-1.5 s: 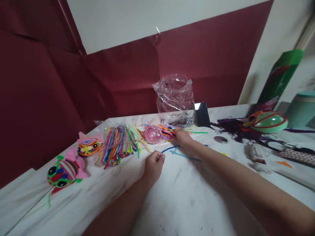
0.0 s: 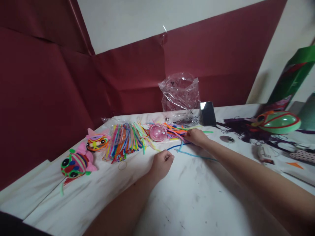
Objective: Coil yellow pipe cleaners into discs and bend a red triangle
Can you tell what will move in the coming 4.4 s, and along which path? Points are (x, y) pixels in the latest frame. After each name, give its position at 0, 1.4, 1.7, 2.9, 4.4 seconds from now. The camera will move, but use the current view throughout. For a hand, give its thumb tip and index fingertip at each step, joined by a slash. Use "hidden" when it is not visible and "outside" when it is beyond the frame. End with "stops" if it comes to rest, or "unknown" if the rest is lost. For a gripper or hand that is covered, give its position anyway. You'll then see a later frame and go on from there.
left hand: (173, 157)/(173, 160) (173, 160)/(174, 157) (183, 151)/(184, 137) (191, 143)/(189, 135) (181, 163)/(183, 162)

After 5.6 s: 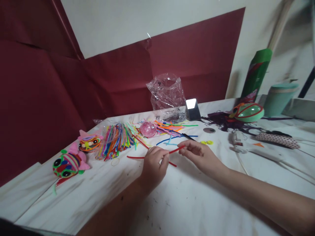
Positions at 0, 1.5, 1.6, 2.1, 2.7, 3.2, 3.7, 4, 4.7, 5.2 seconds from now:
red pipe cleaner: (168, 153) (146, 166) (145, 169) (142, 177) (166, 158) (175, 154) (168, 183) (175, 186) (194, 173) (176, 181)
left hand: (167, 155)/(170, 157) (171, 158)/(178, 153) (171, 157)/(176, 154) (173, 159)/(179, 166) (171, 157)/(174, 157) (176, 159)/(177, 168) (176, 165)/(174, 169) (176, 165)/(174, 165) (175, 155)/(169, 154) (171, 154)/(170, 155)
right hand: (181, 150)/(179, 148) (175, 159)/(178, 164) (175, 157)/(178, 162) (177, 156)/(179, 160) (179, 149)/(182, 155) (179, 152)/(179, 157) (182, 147)/(185, 154) stops

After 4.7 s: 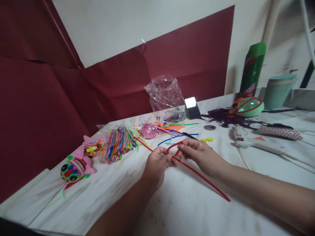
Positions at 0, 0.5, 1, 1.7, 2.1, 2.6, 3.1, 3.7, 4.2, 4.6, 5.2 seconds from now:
red pipe cleaner: (193, 170) (176, 179) (185, 187) (186, 186) (184, 187) (190, 186) (207, 175) (208, 158) (180, 151) (174, 159) (197, 174)
left hand: (173, 154)/(168, 154) (170, 153)/(169, 154) (178, 163)/(176, 168) (176, 161)/(177, 164) (174, 160)/(175, 164) (173, 159)/(174, 161) (174, 156)/(176, 158) (173, 156)/(172, 162) (167, 153)/(167, 160) (167, 153)/(168, 161) (174, 157)/(174, 161)
right hand: (179, 146)/(182, 152) (179, 146)/(182, 153) (177, 150)/(179, 154) (177, 149)/(181, 157) (177, 150)/(182, 158) (182, 173)/(172, 171) (178, 150)/(181, 155) (178, 152)/(177, 152) (178, 163)/(176, 164) (179, 163)/(180, 169) (177, 153)/(181, 158)

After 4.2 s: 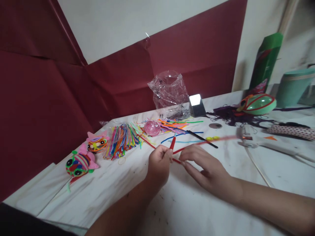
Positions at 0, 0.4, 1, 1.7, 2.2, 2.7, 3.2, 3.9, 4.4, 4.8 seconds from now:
red pipe cleaner: (185, 148) (178, 157) (202, 173) (193, 167) (188, 161) (179, 155) (179, 155) (179, 154) (193, 165) (193, 166)
left hand: (171, 150)/(171, 158) (170, 151)/(172, 159) (178, 154)/(177, 158) (171, 150)/(169, 152) (173, 151)/(171, 153) (173, 150)/(171, 151) (175, 152)/(175, 157) (183, 159)/(180, 157) (179, 157)/(179, 160) (179, 157)/(179, 160)
right hand: (183, 161)/(180, 161) (183, 160)/(184, 167) (181, 150)/(186, 156) (181, 152)/(184, 156) (180, 152)/(185, 158) (180, 153)/(184, 159) (181, 152)/(183, 157) (180, 153)/(184, 158) stops

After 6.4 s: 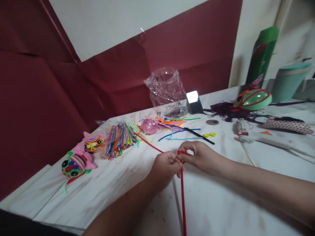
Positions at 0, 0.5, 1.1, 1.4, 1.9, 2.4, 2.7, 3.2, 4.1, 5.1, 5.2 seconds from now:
red pipe cleaner: (182, 178) (184, 178) (182, 172) (181, 171) (180, 171) (184, 169) (181, 166) (179, 164) (182, 168) (175, 162) (174, 163)
left hand: (181, 166)/(179, 166) (180, 164)/(179, 164) (175, 155)/(175, 157) (174, 154)/(174, 156) (175, 153)/(172, 155) (175, 153)/(173, 155) (172, 150)/(169, 153) (170, 148)/(167, 152) (175, 155)/(174, 157) (170, 150)/(168, 154) (170, 150)/(168, 154)
right hand: (176, 157)/(181, 161) (178, 144)/(180, 152) (177, 147)/(182, 154) (177, 146)/(183, 154) (177, 146)/(183, 155) (177, 145)/(183, 153) (179, 145)/(181, 152) (179, 160)/(175, 161) (179, 141)/(179, 149) (180, 149)/(180, 145) (180, 151)/(180, 146)

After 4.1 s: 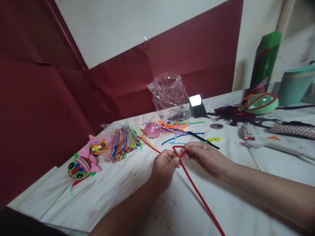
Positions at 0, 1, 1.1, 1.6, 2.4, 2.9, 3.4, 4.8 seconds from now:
red pipe cleaner: (187, 173) (179, 167) (178, 167) (182, 170) (182, 176) (188, 161) (185, 149) (179, 147)
left hand: (179, 159)/(178, 161) (174, 154)/(172, 158) (174, 154)/(172, 158) (173, 154)/(171, 156) (178, 158)/(176, 160) (178, 162)/(177, 162) (179, 165)/(179, 165) (179, 161)/(178, 166)
right hand: (183, 145)/(183, 153) (185, 153)/(184, 149) (184, 156)/(184, 150) (186, 158)/(182, 157) (186, 169)/(179, 168) (184, 161)/(179, 162) (181, 158)/(182, 160) (186, 141)/(184, 152)

